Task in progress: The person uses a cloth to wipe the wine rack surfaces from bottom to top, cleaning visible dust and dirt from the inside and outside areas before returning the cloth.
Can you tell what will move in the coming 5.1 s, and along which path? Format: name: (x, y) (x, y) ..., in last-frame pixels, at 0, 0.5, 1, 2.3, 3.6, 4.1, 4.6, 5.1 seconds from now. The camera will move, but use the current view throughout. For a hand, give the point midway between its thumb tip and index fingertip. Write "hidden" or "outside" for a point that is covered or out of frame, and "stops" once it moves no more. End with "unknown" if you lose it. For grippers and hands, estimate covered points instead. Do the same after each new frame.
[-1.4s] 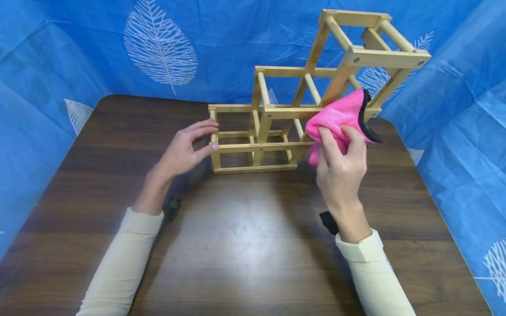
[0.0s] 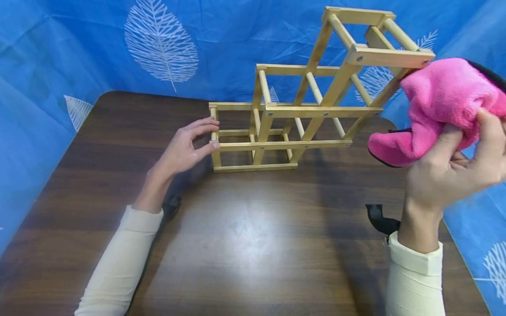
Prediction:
pink cloth with black trim: (439, 107) (390, 107) (377, 127) (331, 153) (314, 151) (311, 157) (309, 162) (296, 169)
right hand: (466, 107) (394, 98) (380, 123) (331, 149) (310, 141) (300, 158) (298, 164) (286, 164)

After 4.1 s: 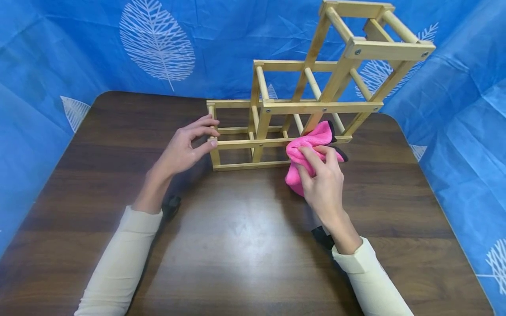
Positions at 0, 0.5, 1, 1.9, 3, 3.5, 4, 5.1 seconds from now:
wooden wine rack: (303, 106) (303, 106) (303, 106) (303, 106) (305, 104) (307, 109) (312, 119) (312, 112)
pink cloth with black trim: (310, 154) (309, 159) (296, 166) (314, 182) (366, 157) (391, 163) (387, 172) (366, 180)
left hand: (220, 139) (220, 138) (220, 138) (220, 137) (272, 86) (264, 88) (256, 84) (316, 145)
right hand: (299, 156) (297, 162) (285, 161) (316, 169) (389, 138) (417, 146) (409, 154) (385, 165)

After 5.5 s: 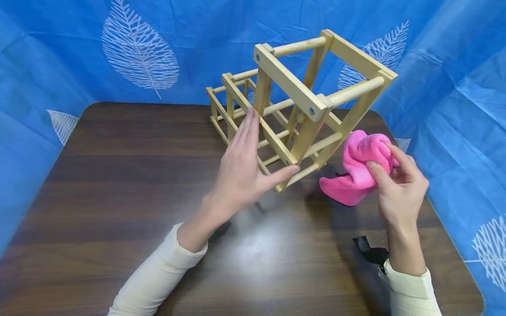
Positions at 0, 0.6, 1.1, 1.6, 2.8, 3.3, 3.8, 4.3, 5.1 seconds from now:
wooden wine rack: (286, 111) (279, 105) (262, 104) stops
pink cloth with black trim: (361, 167) (399, 126) (365, 94) (349, 98) (308, 166) (301, 178) (338, 151) (331, 96) (282, 107)
left hand: (280, 138) (250, 124) (226, 126) (224, 127) (225, 126) (224, 124) (226, 129) (223, 123) (224, 122)
right hand: (381, 153) (418, 136) (360, 116) (330, 108) (284, 176) (278, 188) (318, 178) (303, 118) (235, 115)

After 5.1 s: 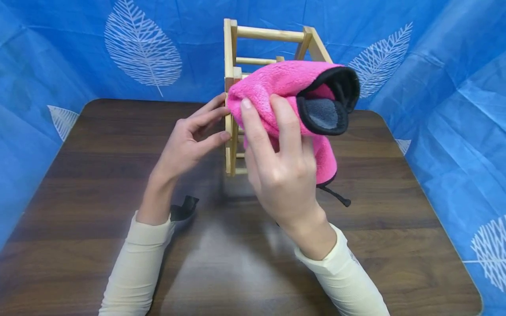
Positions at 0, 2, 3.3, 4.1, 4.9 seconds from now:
pink cloth with black trim: (293, 107) hidden (286, 139) (290, 148) (308, 145)

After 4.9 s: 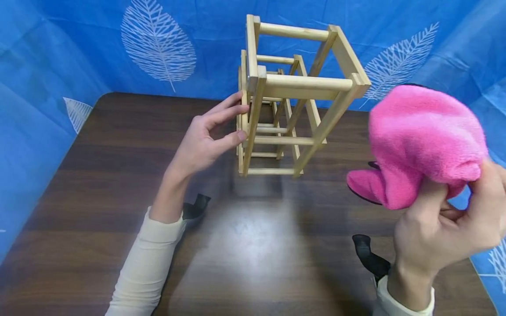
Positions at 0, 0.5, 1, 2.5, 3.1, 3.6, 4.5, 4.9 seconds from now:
pink cloth with black trim: (330, 147) (342, 145) (330, 146) (309, 176) (316, 175) (292, 189) (281, 184) (292, 190)

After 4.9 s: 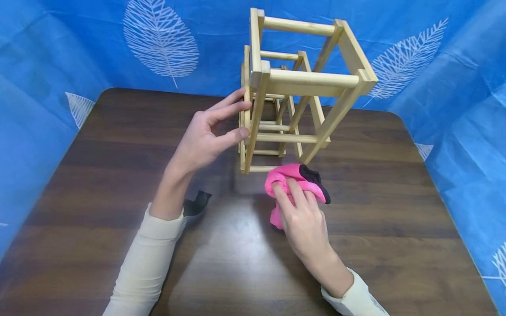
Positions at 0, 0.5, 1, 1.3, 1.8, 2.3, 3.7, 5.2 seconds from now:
wooden wine rack: (287, 98) (287, 98) (287, 98) (287, 98) (287, 98) (288, 99) (266, 89) (259, 86)
pink cloth with black trim: (294, 189) (315, 192) (337, 169) (326, 161) (317, 175) (316, 179) (284, 182) (296, 120)
left hand: (250, 118) (250, 117) (250, 118) (251, 117) (250, 117) (256, 114) (267, 137) (262, 139)
right hand: (280, 192) (303, 191) (353, 164) (330, 156) (311, 176) (310, 180) (285, 184) (273, 130)

